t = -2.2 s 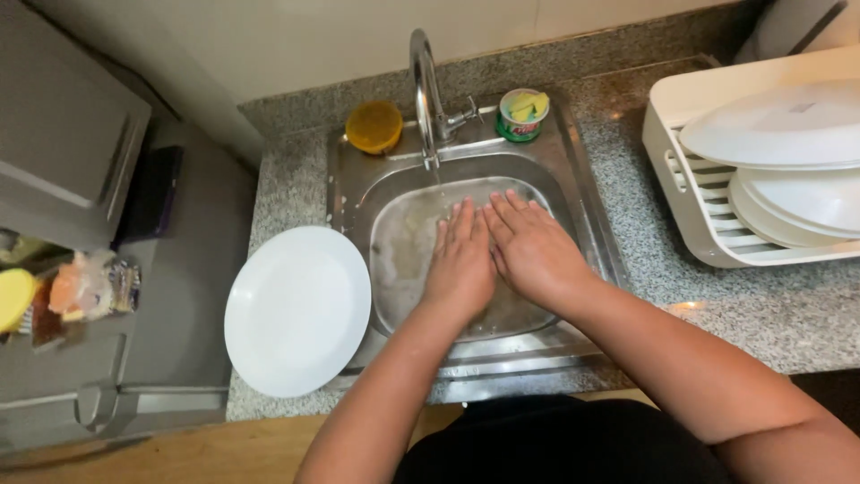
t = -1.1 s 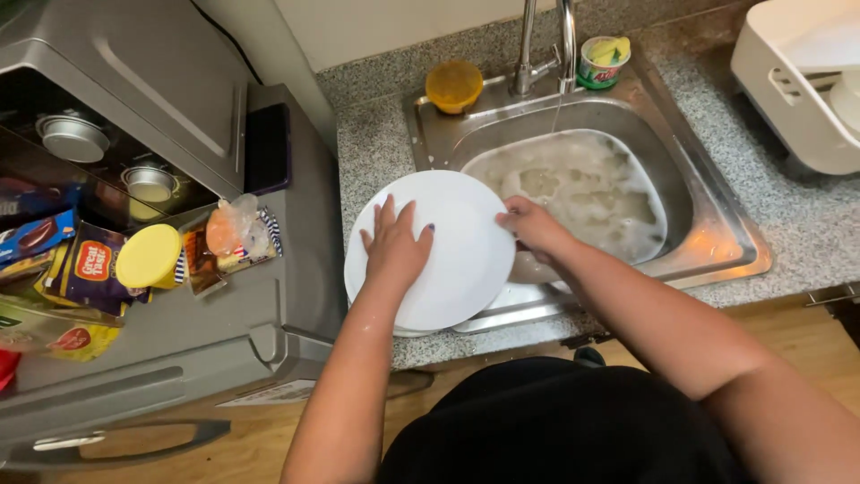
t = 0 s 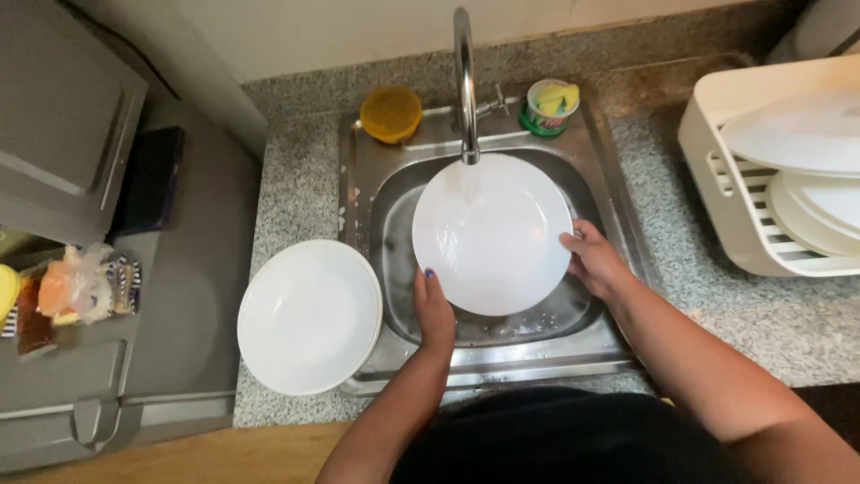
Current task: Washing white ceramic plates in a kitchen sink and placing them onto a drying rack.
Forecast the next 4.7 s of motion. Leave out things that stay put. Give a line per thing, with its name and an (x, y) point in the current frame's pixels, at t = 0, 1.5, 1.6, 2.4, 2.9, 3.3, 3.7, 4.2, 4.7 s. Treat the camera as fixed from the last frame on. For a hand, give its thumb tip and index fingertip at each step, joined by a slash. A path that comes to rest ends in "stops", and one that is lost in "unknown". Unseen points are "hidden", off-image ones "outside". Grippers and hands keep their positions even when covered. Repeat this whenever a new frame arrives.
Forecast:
large white ceramic plate: (493, 234) (474, 226) (470, 225) (488, 197) (515, 204) (488, 211) (458, 222) (503, 190) (520, 198)
left hand: (431, 269)/(432, 257) (420, 279)/(414, 268) (416, 278)/(410, 268) (465, 282)/(459, 270) (474, 280)/(479, 273) (445, 269)/(434, 250) (444, 281)/(413, 256) (437, 264)/(459, 264) (437, 255)/(492, 267)
right hand: (563, 233)/(559, 226) (543, 230)/(538, 232) (539, 231)/(533, 231) (565, 187)/(563, 183) (573, 179)/(577, 180) (560, 203)/(561, 205) (523, 242)/(520, 243) (577, 192)/(577, 188) (605, 186)/(600, 177)

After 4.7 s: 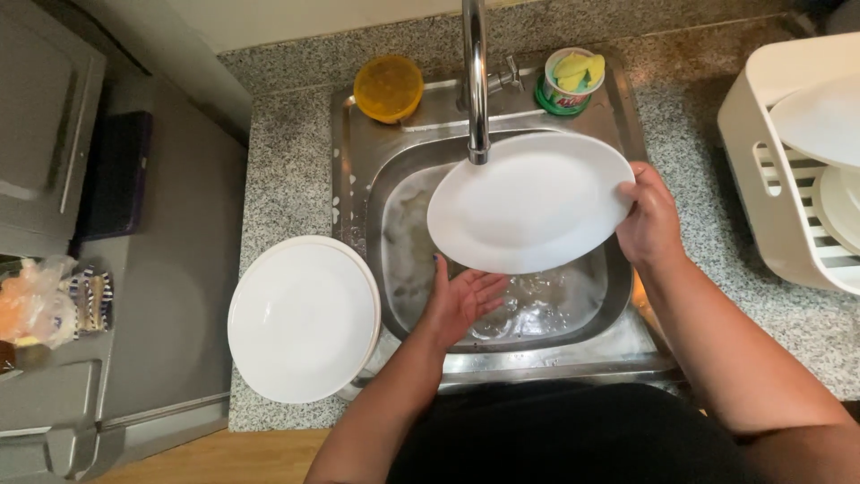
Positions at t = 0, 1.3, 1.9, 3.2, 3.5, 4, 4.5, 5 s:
large white ceramic plate: (531, 202) (536, 207) (501, 236) (464, 217) (461, 216) (505, 219) (487, 202) (518, 218)
left hand: (438, 253)/(497, 265) (455, 257)/(468, 240) (476, 281)/(480, 262) (442, 259)/(455, 248) (423, 255)/(451, 245) (426, 248)/(456, 237) (397, 248)/(424, 223) (415, 247)/(451, 232)
right hand: (626, 183)/(621, 173) (628, 162)/(614, 149) (476, 210)/(466, 171) (498, 197)/(509, 158) (447, 294)/(428, 250) (577, 166)/(561, 159) (574, 174)/(563, 165) (638, 168)/(609, 170)

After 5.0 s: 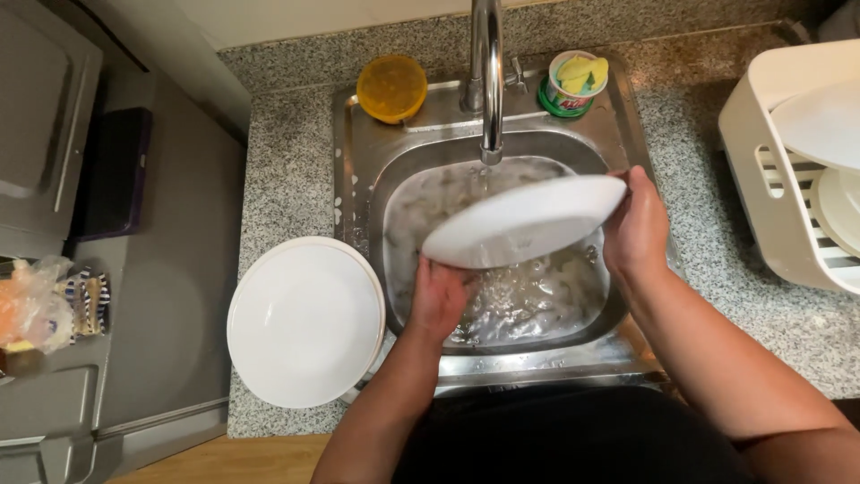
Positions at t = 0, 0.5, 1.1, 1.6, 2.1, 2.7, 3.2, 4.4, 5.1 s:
large white ceramic plate: (523, 222) (522, 239) (511, 226) (514, 239) (499, 232) (502, 233) (507, 234) stops
left hand: (419, 251)/(455, 236) (438, 256)/(454, 241) (449, 261)/(467, 252) (439, 259)/(464, 249) (431, 257)/(453, 246) (424, 255)/(451, 239) stops
right hand: (642, 173)/(613, 175) (589, 206)/(589, 170) (564, 186)/(577, 143) (482, 228)/(476, 183) (513, 201)/(524, 161) (462, 271)/(440, 237) (473, 258)/(464, 211) (451, 263)/(438, 216) (476, 232)/(463, 194)

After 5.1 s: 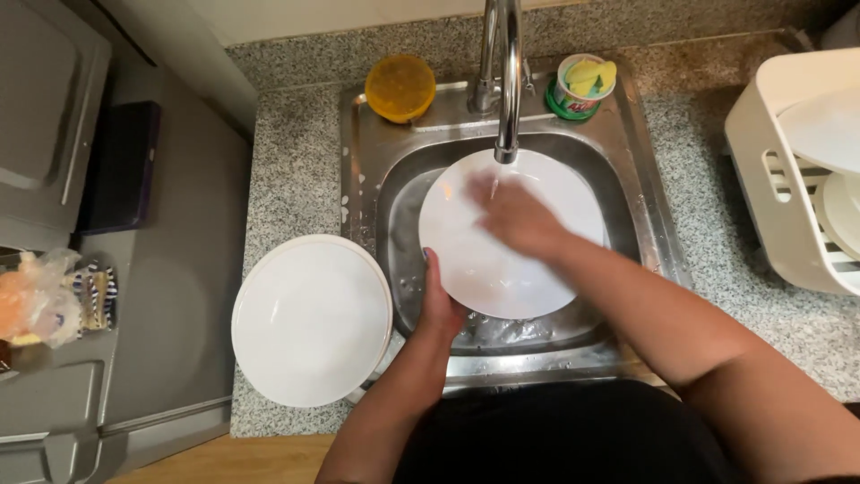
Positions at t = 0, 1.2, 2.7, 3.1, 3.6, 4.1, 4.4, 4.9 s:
large white ceramic plate: (512, 234) (526, 244) (490, 234) (525, 248) (536, 280) (597, 285) outside outside
left hand: (425, 250)/(457, 236) (437, 261)/(451, 227) (404, 250)/(433, 232) (431, 253)/(442, 238) (438, 264)/(444, 245) (460, 254)/(475, 238) (624, 178)/(623, 147) (787, 130)/(750, 121)
right hand: (482, 226)/(470, 188) (604, 174)/(603, 135) (542, 231)/(547, 208) (601, 222)/(597, 194) (626, 248)/(616, 226) (683, 242)/(668, 210) outside outside

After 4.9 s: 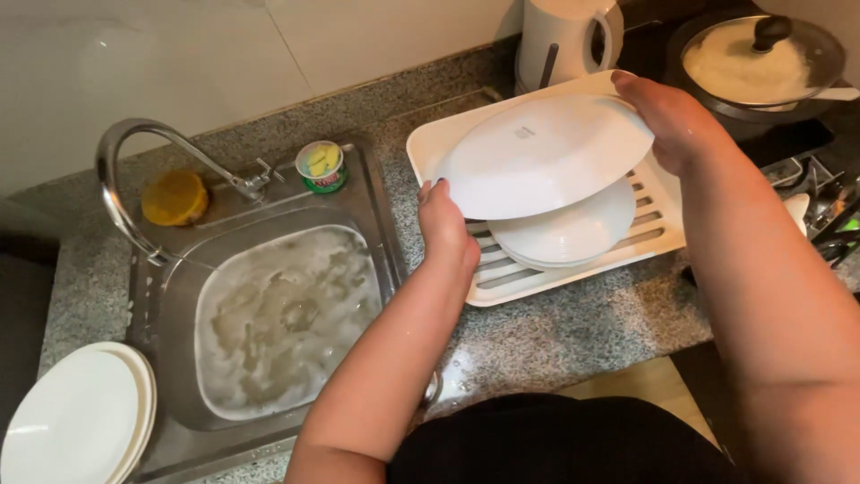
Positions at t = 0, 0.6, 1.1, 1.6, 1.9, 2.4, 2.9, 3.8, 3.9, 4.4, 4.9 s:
large white ceramic plate: (542, 156) (530, 166) (528, 169) (533, 163) (529, 156) (449, 168) stops
shallow white ceramic bowl: (69, 423) (69, 423) (69, 423) (69, 423) (69, 423) (69, 423) (69, 423) (150, 350) (191, 333) (252, 324) (263, 286)
left hand: (441, 183)/(435, 175) (436, 186)/(429, 180) (437, 187)/(427, 183) (447, 184)/(433, 175) (450, 192)/(431, 170) (286, 280)/(272, 252) (96, 393)/(60, 379) (95, 370)/(84, 349) (140, 358)/(142, 334) (210, 351)/(189, 325) (271, 339)/(263, 315)
right hand: (619, 82)/(604, 75) (594, 96)/(577, 117) (589, 106)/(576, 114) (591, 113)/(584, 99) (500, 173)/(496, 127) (286, 301)/(269, 271) (151, 367)/(145, 335) (236, 283)/(234, 280) (269, 266)/(267, 268) (332, 282)/(333, 288) (303, 252)/(307, 249)

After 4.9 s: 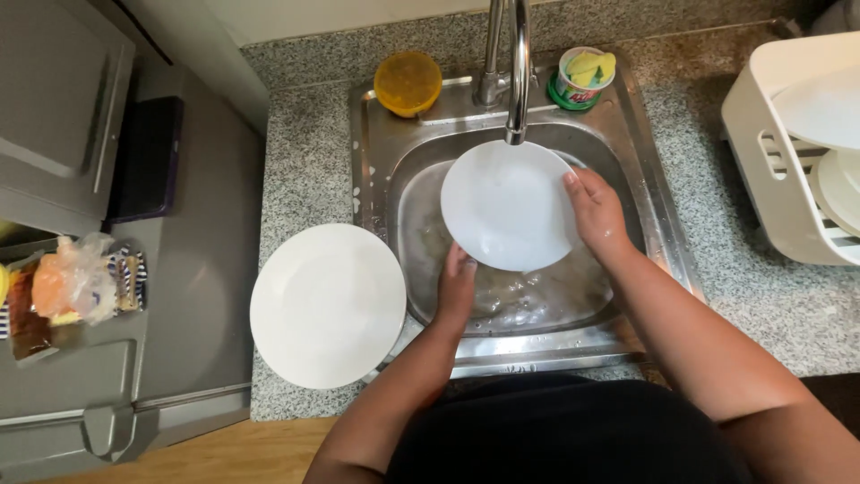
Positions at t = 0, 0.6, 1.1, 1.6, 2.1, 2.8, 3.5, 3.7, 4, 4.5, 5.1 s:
shallow white ceramic bowl: (511, 206) (501, 223) (507, 193) (502, 190) (513, 203) (491, 213) (490, 228) (519, 243) (516, 242) (510, 220) (520, 231)
left hand: (473, 263)/(459, 237) (456, 255)/(433, 228) (460, 259)/(441, 228) (456, 256)/(438, 227) (458, 255)/(449, 234) (455, 250)/(462, 241) (441, 249)/(460, 242) (454, 248)/(474, 244) (448, 249)/(463, 241) (432, 246)/(470, 244) (458, 260)/(447, 227)
right hand: (568, 177)/(560, 175) (558, 220)/(550, 221) (568, 184)/(557, 176) (567, 175)/(558, 168) (568, 187)/(564, 191) (548, 191)/(539, 186) (498, 271)/(496, 224) (494, 239)/(483, 204) (474, 268)/(452, 232) (556, 191)/(552, 178) (568, 183)/(558, 173)

